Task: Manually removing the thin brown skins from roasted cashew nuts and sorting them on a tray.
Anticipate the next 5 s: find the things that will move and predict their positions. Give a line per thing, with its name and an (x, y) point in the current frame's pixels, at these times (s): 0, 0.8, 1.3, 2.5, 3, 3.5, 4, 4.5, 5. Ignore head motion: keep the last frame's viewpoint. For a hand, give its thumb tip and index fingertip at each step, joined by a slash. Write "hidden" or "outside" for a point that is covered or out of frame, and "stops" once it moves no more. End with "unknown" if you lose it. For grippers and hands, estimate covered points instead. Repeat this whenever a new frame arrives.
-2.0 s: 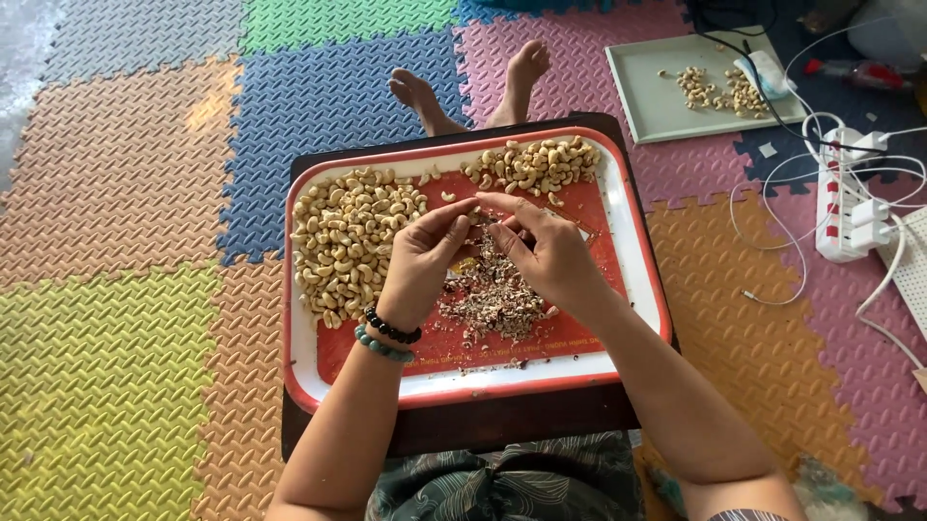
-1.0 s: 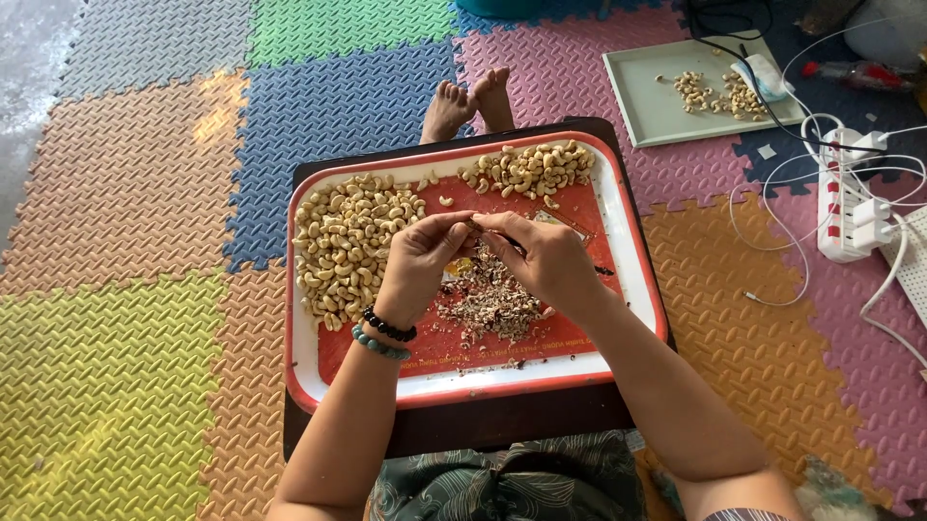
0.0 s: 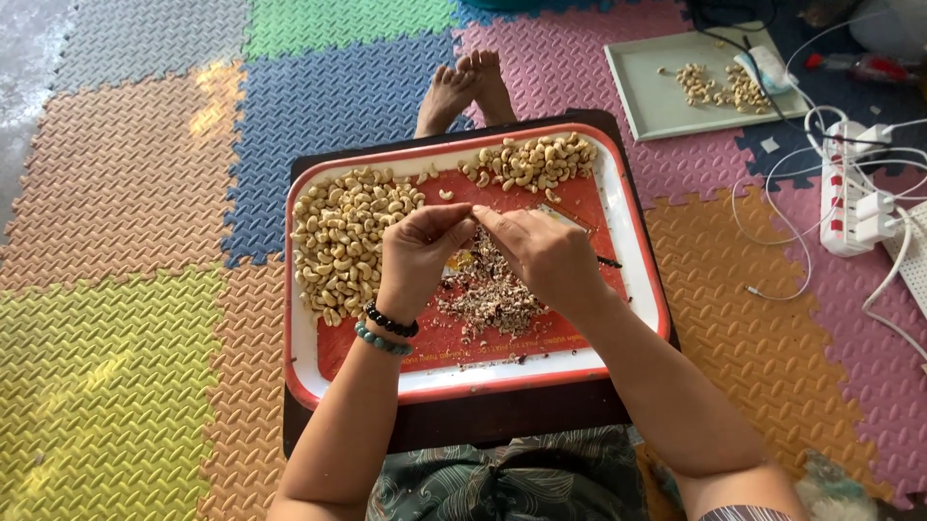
small black peeling knife: (562, 246) (559, 244) (523, 237) (571, 191) (531, 218) stops
left hand: (472, 224)/(467, 205) (474, 222)/(473, 213) (481, 228)/(463, 209) (477, 227)/(478, 202) (484, 231)/(484, 224) (481, 228)/(486, 224) (475, 226)/(481, 216) (489, 233)/(484, 219) (489, 232)/(485, 218)
right hand: (491, 229)/(480, 215) (493, 224)/(480, 205) (477, 228)/(471, 209) (539, 192)/(547, 144) (491, 234)/(497, 174) (489, 236)/(503, 166) (489, 230)/(505, 162) (493, 226)/(507, 169) (505, 215)/(522, 155)

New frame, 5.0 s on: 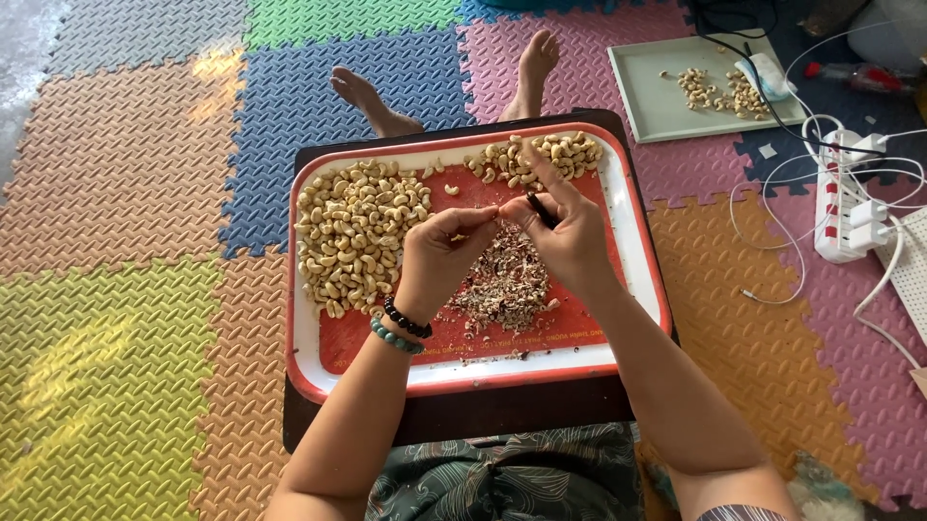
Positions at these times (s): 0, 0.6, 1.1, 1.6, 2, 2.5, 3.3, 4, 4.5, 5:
small black peeling knife: (545, 213) (551, 239) (552, 234) (549, 212) (546, 214) (545, 241) (541, 248) (541, 245) (542, 244) (546, 208)
left hand: (496, 227)/(493, 212) (493, 226)/(492, 219) (487, 219)/(492, 209) (479, 219)/(483, 213) (490, 223)/(495, 219) (494, 226)/(500, 225) (499, 222)/(496, 221) (495, 220)/(496, 219) (492, 225)/(491, 225) (452, 217)/(463, 206)
right hand: (513, 210)/(532, 151) (504, 218)/(526, 154) (513, 209)/(527, 149) (495, 213)/(518, 139) (495, 223)/(520, 155) (504, 218)/(516, 164) (511, 212)/(523, 185) (511, 208)/(531, 193) (513, 203)/(538, 191) (516, 210)/(521, 171)

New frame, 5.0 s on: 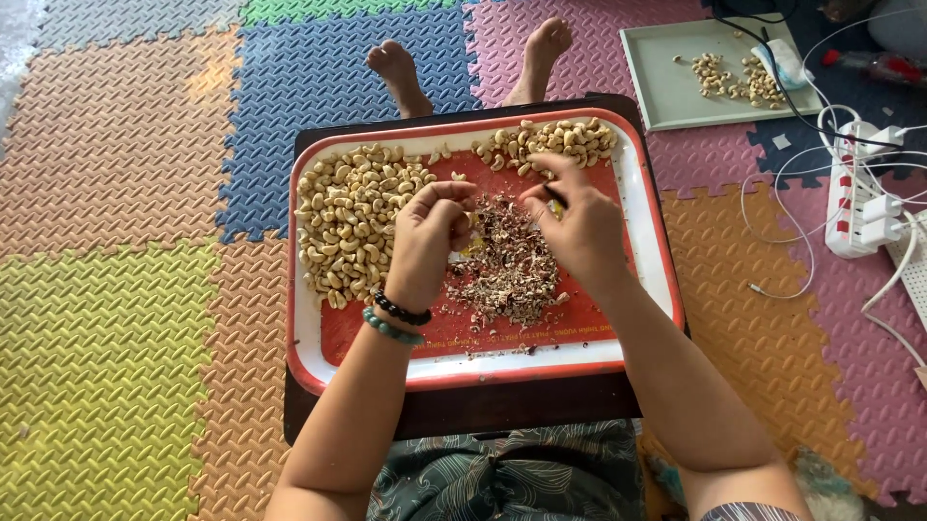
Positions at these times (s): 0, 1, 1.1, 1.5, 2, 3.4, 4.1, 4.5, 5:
small black peeling knife: (558, 198) (531, 201) (544, 189) (554, 233) (566, 233) (562, 202) (539, 224) (536, 224) (611, 164)
cashew nut: hidden hidden hidden hidden hidden (508, 201) (490, 202) (486, 207) hidden
left hand: (459, 206)/(472, 194) (481, 196)/(501, 206) (466, 195)/(484, 198) (399, 185)/(400, 179) (478, 302)/(473, 300) (493, 211)/(494, 201) (487, 212)/(473, 186) (485, 218)/(466, 181) (449, 210)/(461, 198)
right hand: (527, 199)/(533, 159) (498, 201)/(503, 159) (499, 194)/(509, 139) (505, 239)/(489, 204) (515, 237)/(500, 195) (526, 188)/(531, 149) (502, 217)/(489, 199) (497, 215)/(484, 208) (591, 166)/(603, 117)

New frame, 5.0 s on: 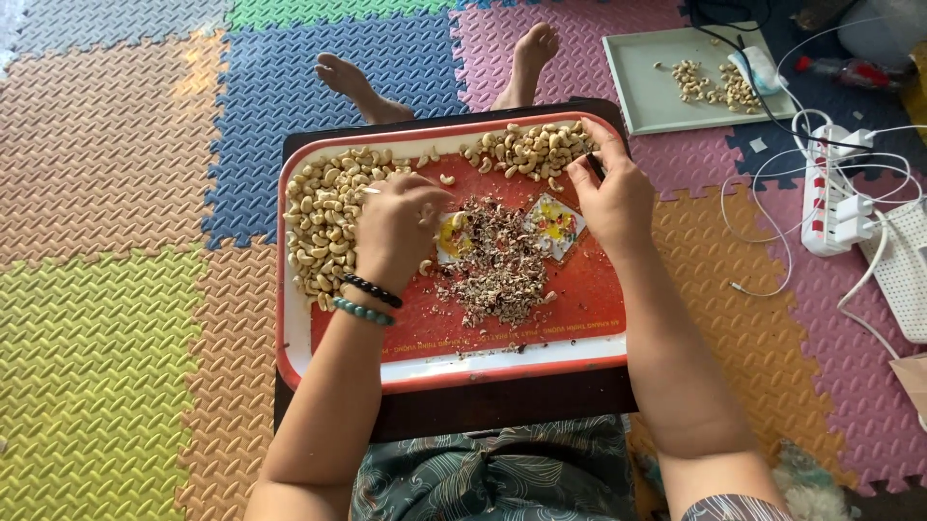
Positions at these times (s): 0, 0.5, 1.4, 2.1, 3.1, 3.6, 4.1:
small black peeling knife: (595, 166) (560, 185) (528, 222) (545, 231) (545, 235) (529, 228) (532, 226)
left hand: (438, 212)/(450, 201) (467, 207)/(475, 186) (472, 208)/(473, 179) (470, 211)/(474, 188) (473, 210)/(475, 192) stops
right hand: (577, 168)/(587, 120) (522, 206)/(536, 149) (495, 209)/(484, 177) (484, 211)/(476, 181) (483, 210)/(474, 193) (486, 218)/(480, 192) (489, 207)/(479, 181)

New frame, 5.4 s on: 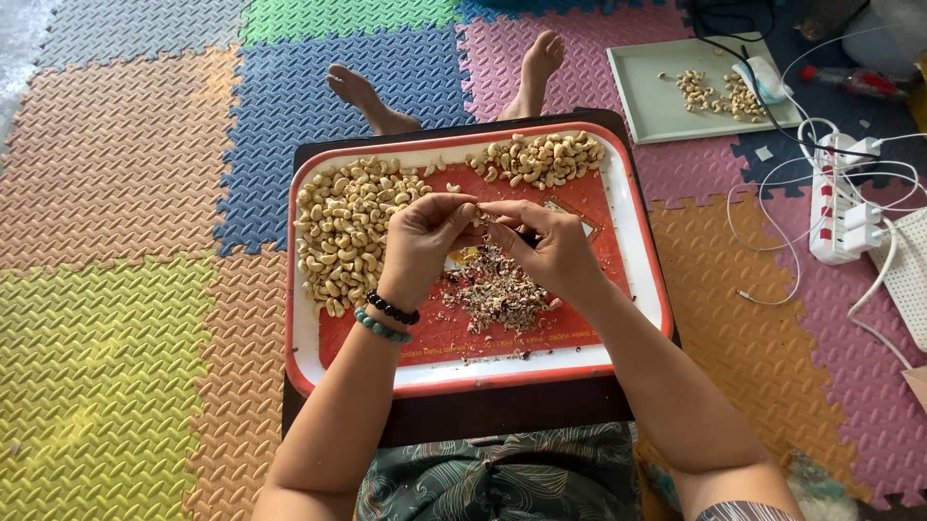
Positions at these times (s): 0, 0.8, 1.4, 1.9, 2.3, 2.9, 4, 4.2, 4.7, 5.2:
small black peeling knife: (533, 237) (548, 240) (538, 226) (553, 244) (557, 243) (541, 231) (555, 245) (556, 241) (536, 232) (538, 228)
cashew nut: (479, 214) (481, 211) (487, 207) (482, 207) (485, 208) (488, 210) (479, 211) (486, 208) (470, 193) (464, 196)
left hand: (467, 209)/(471, 199) (474, 216)/(476, 196) (480, 217)/(484, 200) (479, 215)/(481, 200) (484, 218)/(482, 206) (484, 220)/(482, 207) (482, 214)/(481, 203) (482, 215)/(482, 202) (474, 205)/(479, 185) (466, 206)/(474, 191)
right hand: (488, 229)/(484, 211) (491, 219)/(481, 199) (498, 213)/(494, 193) (491, 217)/(482, 201) (493, 214)/(484, 204) (504, 207)/(491, 199) (493, 216)/(479, 209) (501, 206)/(488, 195) (492, 221)/(485, 199) (497, 211)/(490, 191)

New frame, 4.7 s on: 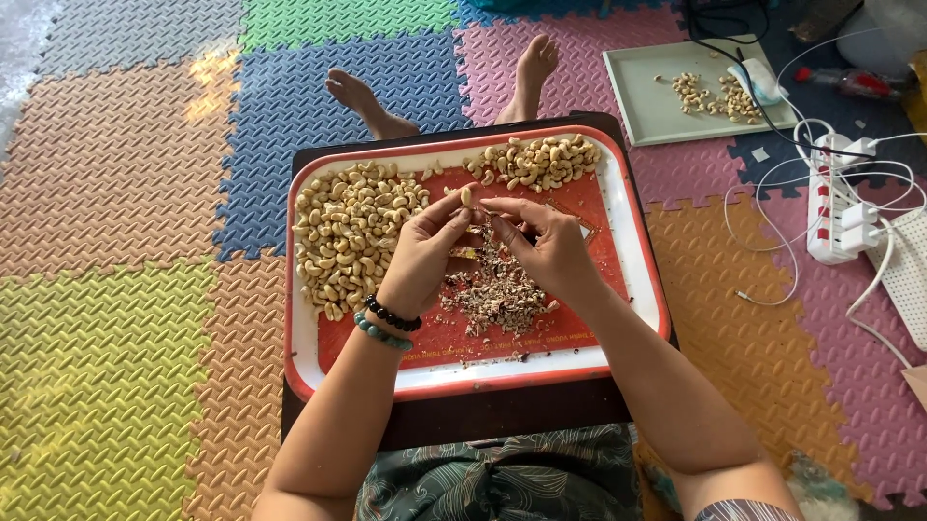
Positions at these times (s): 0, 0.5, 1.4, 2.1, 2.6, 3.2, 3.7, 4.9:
small black peeling knife: (532, 234) (534, 231) (545, 243) (552, 245) (528, 234) (535, 227) (564, 199) (506, 199)
cashew nut: (466, 197) (460, 199) (480, 212) (484, 215) (480, 214) (480, 214) hidden hidden
left hand: (470, 208)/(475, 188) (463, 209)/(470, 194) (481, 224)/(478, 200) (483, 225)/(485, 208) (479, 225)/(482, 198) (478, 222)/(485, 205) (440, 212)/(444, 196) (466, 208)/(471, 188)
right hand: (488, 224)/(481, 202) (493, 214)/(485, 195) (485, 221)/(478, 203) (494, 212)/(482, 203) (485, 218)/(477, 195) (495, 215)/(487, 193) (533, 190)/(528, 163) (475, 208)/(482, 151)

